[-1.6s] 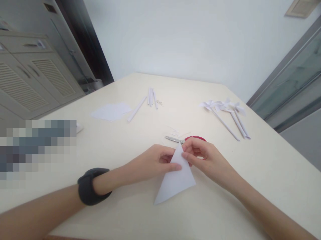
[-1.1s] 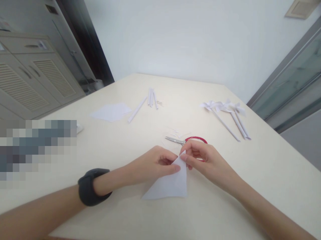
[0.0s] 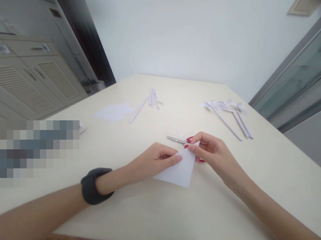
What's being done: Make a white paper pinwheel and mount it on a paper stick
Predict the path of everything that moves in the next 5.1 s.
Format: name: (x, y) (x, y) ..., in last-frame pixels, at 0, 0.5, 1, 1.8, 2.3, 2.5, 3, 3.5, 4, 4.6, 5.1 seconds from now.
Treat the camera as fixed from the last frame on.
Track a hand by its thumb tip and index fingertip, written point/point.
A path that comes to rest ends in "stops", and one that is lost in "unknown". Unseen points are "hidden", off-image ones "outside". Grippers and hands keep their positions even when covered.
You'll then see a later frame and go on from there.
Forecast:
folded white paper triangle: (180, 169) (182, 172) (179, 177) (176, 179) (177, 174) (180, 168) (176, 171) (176, 172) (172, 169) (186, 165) (209, 148)
left hand: (183, 156)/(168, 167) (184, 160)/(166, 165) (185, 165)/(164, 167) (184, 163)/(177, 171) (184, 159)/(177, 162) (181, 154)/(176, 157) (183, 154)/(179, 157) (182, 158)/(177, 160) (181, 157)/(175, 157) (182, 156)/(175, 157) (169, 142)/(167, 146)
right hand: (191, 145)/(193, 149) (183, 158)/(184, 159) (185, 162)/(188, 164) (187, 156)/(190, 159) (183, 157)/(188, 160) (192, 147)/(202, 152) (188, 148)/(195, 152) (185, 153)/(187, 156) (193, 147)/(197, 150) (194, 148)/(200, 152) (214, 133)/(221, 140)

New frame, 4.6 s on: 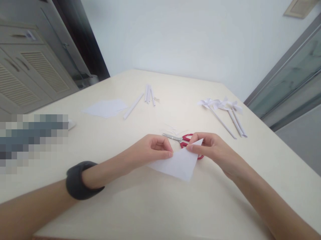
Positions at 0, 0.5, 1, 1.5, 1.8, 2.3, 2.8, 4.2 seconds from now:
folded white paper triangle: (180, 163) (203, 147) (174, 163) (167, 162) (166, 153) (162, 145) (154, 139) (153, 147)
red-handled scissors: (183, 140) (183, 140) (183, 140) (183, 140) (183, 140) (185, 139) (188, 128) (173, 147)
left hand: (176, 154)/(169, 155) (163, 140)/(161, 144) (176, 167)/(181, 166) (179, 161)/(181, 153) (178, 154)/(178, 148) (172, 144)/(172, 141) (164, 135)/(166, 134) (168, 132)/(170, 131)
right hand: (188, 146)/(194, 150) (209, 131)/(215, 138) (179, 156)/(183, 159) (179, 152)/(183, 157) (192, 146)/(188, 142) (193, 145)/(196, 147) (187, 146)/(188, 147) (171, 163)/(187, 170)

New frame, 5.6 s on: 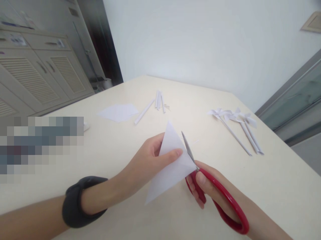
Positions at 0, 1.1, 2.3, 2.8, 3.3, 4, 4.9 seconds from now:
folded white paper triangle: (170, 164) (171, 169) (171, 171) (171, 173) (172, 172) (178, 166) (174, 175)
left hand: (183, 148)/(183, 149) (183, 153)/(184, 151) (188, 156)/(185, 154) (190, 160)/(187, 154) (190, 161)/(188, 154) (190, 157)/(190, 145) (187, 152)/(189, 152)
right hand: (194, 176)/(202, 194) (192, 177)/(202, 194) (194, 174)/(202, 197) (193, 175)/(203, 197) (194, 176)/(206, 203) (195, 173)/(205, 192) (193, 176)/(202, 196)

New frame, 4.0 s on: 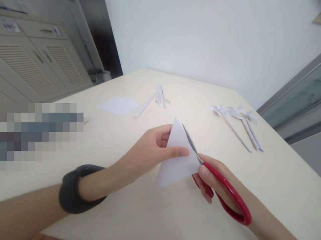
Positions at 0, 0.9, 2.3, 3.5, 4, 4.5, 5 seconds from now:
folded white paper triangle: (178, 159) (174, 168) (176, 175) (179, 172) (178, 173) (179, 177) (179, 177)
left hand: (191, 149)/(191, 138) (188, 145)/(190, 145) (188, 148)/(190, 152) (184, 142)/(181, 150) (186, 142)/(181, 150) stops
right hand: (196, 166)/(205, 185) (193, 169)/(201, 189) (193, 169)/(204, 195) (192, 170)/(203, 189) (190, 173)/(206, 195) (193, 168)/(202, 189) (189, 170)/(203, 193)

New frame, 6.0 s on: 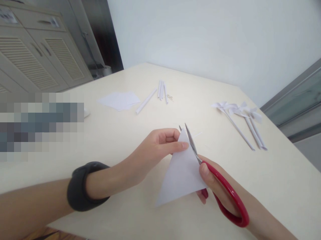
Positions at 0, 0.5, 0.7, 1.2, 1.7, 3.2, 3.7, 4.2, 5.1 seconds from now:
folded white paper triangle: (183, 173) (183, 175) (183, 176) (186, 177) (185, 174) (181, 184) (185, 179) (186, 183) (185, 186)
left hand: (192, 142)/(185, 150) (192, 143)/(186, 151) (192, 143)/(188, 150) (194, 147)/(187, 151) (191, 145)/(184, 153) (187, 137)/(180, 149) (188, 138)/(182, 151) (189, 140)/(185, 153) (190, 142)/(184, 153)
right hand: (195, 166)/(205, 192) (197, 167)/(209, 199) (195, 167)/(209, 194) (193, 167)/(211, 194) (193, 167)/(210, 195) (193, 171)/(215, 206) (193, 164)/(211, 188) (195, 162)/(198, 182) (190, 170)/(204, 187)

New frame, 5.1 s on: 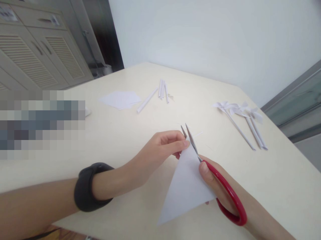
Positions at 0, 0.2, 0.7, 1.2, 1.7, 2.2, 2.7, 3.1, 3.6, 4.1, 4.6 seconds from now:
folded white paper triangle: (187, 186) (187, 187) (188, 187) (188, 185) (185, 188) (179, 173) (181, 159) (185, 155) (193, 154) (209, 137) (198, 142)
red-handled scissors: (203, 162) (203, 162) (202, 162) (203, 162) (203, 165) (213, 147) (198, 150) (201, 151) (213, 156) stops
left hand: (192, 142)/(186, 154) (192, 142)/(183, 154) (191, 142)/(184, 154) (192, 143)/(184, 154) (192, 143)/(185, 154) (187, 138)/(184, 150) (193, 153)/(192, 137) (192, 150)/(190, 132) (192, 147)/(194, 138) (194, 151)/(195, 158) (197, 163)/(195, 131)
right hand: (192, 170)/(205, 187) (192, 169)/(209, 189) (191, 168)/(208, 187) (193, 170)/(210, 188) (195, 168)/(206, 192) (203, 154)/(211, 161) (205, 155)/(199, 149) (207, 158)/(201, 150) (204, 155)/(208, 165) (223, 140)/(222, 148) (211, 147)/(211, 153)

